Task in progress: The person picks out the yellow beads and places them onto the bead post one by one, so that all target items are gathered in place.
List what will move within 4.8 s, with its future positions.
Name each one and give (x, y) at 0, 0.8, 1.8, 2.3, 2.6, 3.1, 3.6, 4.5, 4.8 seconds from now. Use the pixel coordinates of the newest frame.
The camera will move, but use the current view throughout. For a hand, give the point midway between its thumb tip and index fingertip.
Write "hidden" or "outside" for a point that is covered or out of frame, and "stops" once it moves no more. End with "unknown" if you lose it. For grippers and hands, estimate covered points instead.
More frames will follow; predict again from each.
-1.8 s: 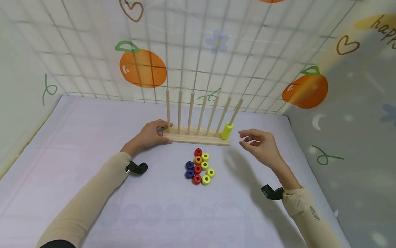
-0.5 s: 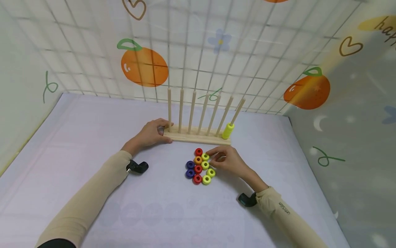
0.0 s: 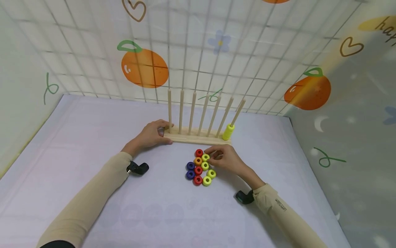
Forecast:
yellow bead: (206, 158) (206, 158) (222, 154) (232, 152) (238, 147) (245, 138) (250, 127) (252, 107) (251, 101)
right hand: (205, 158) (204, 159) (220, 154) (230, 152) (235, 147) (242, 138) (248, 127) (251, 108) (249, 102)

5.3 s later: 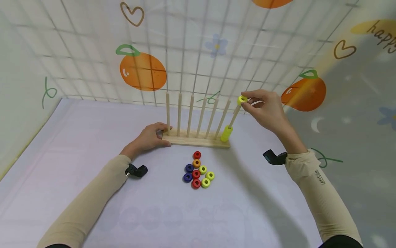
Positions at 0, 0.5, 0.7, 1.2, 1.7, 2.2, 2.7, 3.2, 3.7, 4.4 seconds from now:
yellow bead: (242, 100) (230, 126) stops
right hand: (240, 100) (244, 102) (247, 106) (247, 124) (237, 142) (230, 157) (222, 168) (215, 173) (210, 175) (207, 176)

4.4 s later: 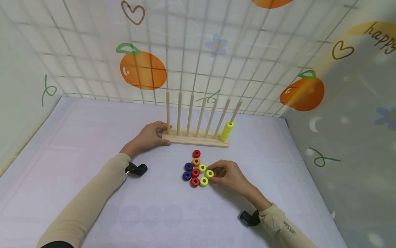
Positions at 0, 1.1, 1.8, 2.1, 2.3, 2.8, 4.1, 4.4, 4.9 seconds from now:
yellow bead: (209, 174) (224, 165) (237, 153) (241, 146) (243, 142) (247, 130) (244, 99) (240, 102) (232, 121)
right hand: (207, 175) (222, 165) (235, 152) (239, 146) (241, 142) (245, 131) (242, 99) (238, 102) (243, 108)

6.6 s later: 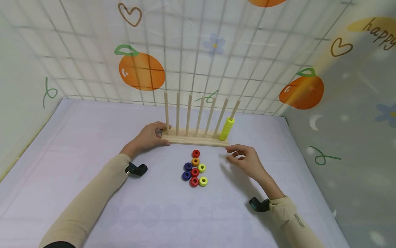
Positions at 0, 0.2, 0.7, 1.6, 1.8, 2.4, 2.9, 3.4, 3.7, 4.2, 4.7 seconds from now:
yellow bead: (202, 168) (202, 168) (202, 168) (202, 167) (202, 167) (205, 164) (211, 163) (221, 155) (227, 151) (238, 145) (244, 139)
right hand: (225, 154) (221, 156) (207, 164) (198, 169) (199, 168) (202, 165) (208, 163) (219, 155) (224, 152) (236, 145) (241, 139)

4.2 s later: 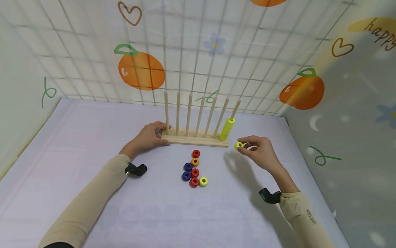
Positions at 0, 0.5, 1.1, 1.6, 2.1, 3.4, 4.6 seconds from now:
yellow bead: (239, 145) (244, 139) (248, 131) (251, 119) (252, 108) (241, 100) (232, 117)
right hand: (236, 145) (241, 139) (245, 131) (249, 120) (249, 109) (237, 100) (247, 120)

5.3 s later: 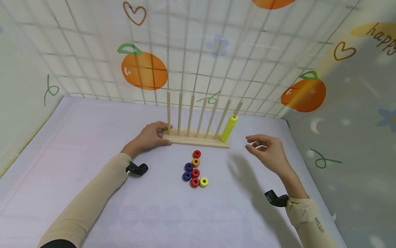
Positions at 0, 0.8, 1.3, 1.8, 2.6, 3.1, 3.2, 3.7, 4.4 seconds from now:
yellow bead: (204, 182) (204, 182) (204, 182) (204, 182) (203, 181) (208, 179) (209, 179) (215, 177) (229, 170)
right hand: (244, 143) (228, 163) (219, 173) (209, 179) (201, 183) (206, 180) (207, 179) (213, 177) (227, 171)

